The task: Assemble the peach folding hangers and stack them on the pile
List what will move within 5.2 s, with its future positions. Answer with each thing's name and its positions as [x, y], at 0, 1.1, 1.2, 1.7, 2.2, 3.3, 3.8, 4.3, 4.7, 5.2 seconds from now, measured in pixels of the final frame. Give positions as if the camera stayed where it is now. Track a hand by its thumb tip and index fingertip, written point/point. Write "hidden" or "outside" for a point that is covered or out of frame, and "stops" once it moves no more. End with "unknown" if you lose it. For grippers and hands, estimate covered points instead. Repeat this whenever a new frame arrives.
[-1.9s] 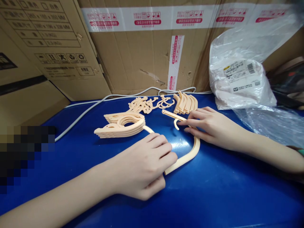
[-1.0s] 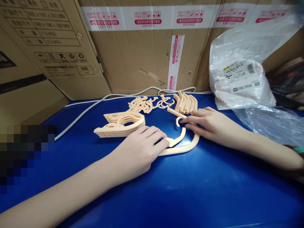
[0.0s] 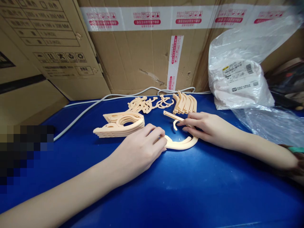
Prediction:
peach folding hanger: [180, 134] [176, 140] [176, 141] [171, 150] [171, 144] [162, 137] [162, 138] [159, 135] stops
left hand: [164, 145]/[162, 146] [159, 142]/[164, 142] [160, 142]/[164, 142] [158, 138]/[160, 135] [167, 148]/[166, 147] [161, 141]/[162, 135] [164, 142]/[164, 134] [136, 99]/[131, 97] [136, 106]/[129, 105] [137, 105]/[129, 107]
right hand: [185, 129]/[177, 127] [183, 139]/[180, 140] [183, 141]/[180, 141] [182, 170]/[182, 159] [178, 159]/[180, 157] [180, 149]/[178, 148] [178, 152]/[179, 150] [181, 145]/[177, 140] [183, 139]/[179, 137] [183, 139]/[179, 138]

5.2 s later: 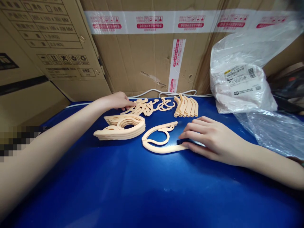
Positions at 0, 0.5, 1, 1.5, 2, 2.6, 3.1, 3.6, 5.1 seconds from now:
peach folding hanger: [161, 138] [161, 138] [162, 138] [162, 139] [162, 139] [170, 138] [169, 137] [169, 135] [172, 135]
small peach hooked hanger extension: hidden hidden [134, 108] [155, 101] [193, 161] [189, 134] [198, 128] [193, 132] [197, 135]
left hand: [138, 107]/[130, 109] [143, 104]/[131, 109] [140, 106]/[132, 108] [155, 92]/[153, 95] [182, 125]/[191, 125] [179, 153]/[178, 145] [178, 149]/[174, 150] [176, 146]/[174, 148] [175, 145]/[177, 146]
right hand: [185, 144]/[181, 143] [185, 144]/[181, 143] [185, 143]/[181, 143] [190, 133]/[188, 124] [185, 148]/[183, 123] [190, 134]/[193, 138] [191, 131]/[200, 136] [192, 132]/[204, 143] [192, 140]/[201, 142]

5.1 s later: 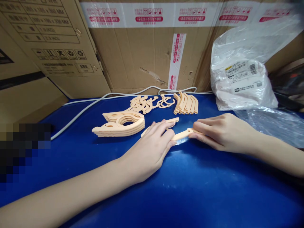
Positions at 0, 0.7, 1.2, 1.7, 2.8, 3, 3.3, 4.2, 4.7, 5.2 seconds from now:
peach folding hanger: [171, 131] [172, 131] [172, 131] [170, 129] [172, 131] [172, 132] [173, 132] [176, 135] [175, 149] [175, 150]
small peach hooked hanger extension: [196, 131] [196, 132] [196, 132] [195, 128] [197, 133] [199, 134] [200, 135] [204, 141] [205, 162] [196, 152]
left hand: [175, 141]/[176, 142] [175, 142]/[177, 141] [175, 141]/[177, 140] [173, 140]/[174, 138] [174, 141]/[175, 141] [175, 142]/[175, 143] [176, 143]/[176, 143] [177, 146]/[175, 146] [169, 137]/[174, 130] [169, 137]/[173, 129]
right hand: [191, 136]/[201, 138] [192, 137]/[202, 137] [191, 137]/[201, 139] [186, 132]/[195, 142] [190, 136]/[199, 138] [190, 138]/[201, 140] [190, 140]/[203, 141] [192, 146]/[212, 146] [194, 194]/[206, 166] [185, 156]/[197, 146]

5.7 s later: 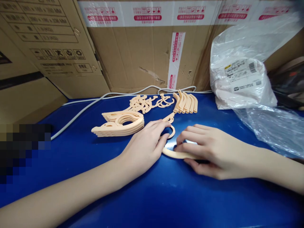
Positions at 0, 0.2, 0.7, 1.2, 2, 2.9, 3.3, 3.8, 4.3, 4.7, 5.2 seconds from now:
peach folding hanger: [172, 141] [172, 136] [171, 133] [174, 134] [183, 144] [183, 140] [184, 140] [184, 140] [182, 137] [181, 136] [136, 106]
left hand: [167, 134]/[172, 127] [167, 132]/[173, 127] [163, 131]/[173, 126] [156, 133]/[173, 128] [183, 160]/[174, 123] [187, 160]/[177, 122] [185, 160]/[178, 123] [184, 158]/[178, 123] [185, 157]/[176, 121] [183, 155]/[178, 122] [138, 121]/[139, 96]
right hand: [187, 160]/[182, 158] [188, 146]/[184, 148] [188, 136]/[182, 137] [186, 141]/[182, 136] [187, 135]/[177, 129] [188, 135]/[195, 142] [188, 137]/[196, 141] [187, 136]/[197, 142] [186, 134]/[188, 139] [186, 134]/[189, 138] [185, 134]/[179, 130]

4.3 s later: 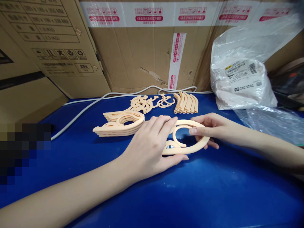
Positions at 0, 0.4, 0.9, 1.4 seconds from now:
peach folding hanger: [183, 137] [182, 136] [138, 106] [121, 118]
left hand: [186, 157]/[177, 121] [185, 155]/[180, 123] [139, 121]/[140, 96] [121, 127]/[125, 107]
right hand: [187, 133]/[189, 139] [188, 134]/[189, 138] [186, 134]/[180, 130] [182, 142]/[174, 131]

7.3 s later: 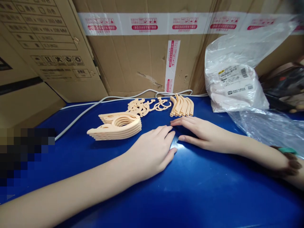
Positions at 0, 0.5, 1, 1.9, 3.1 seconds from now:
pair of curved peach hanger arms: [189, 106] [189, 106] [189, 106] [195, 109] [200, 142]
left hand: [178, 149]/[175, 133] [173, 145]/[174, 131] stops
right hand: [179, 140]/[171, 126] [179, 135]/[169, 126] [188, 116]/[183, 102] [190, 114]/[193, 115] [192, 130]/[208, 133]

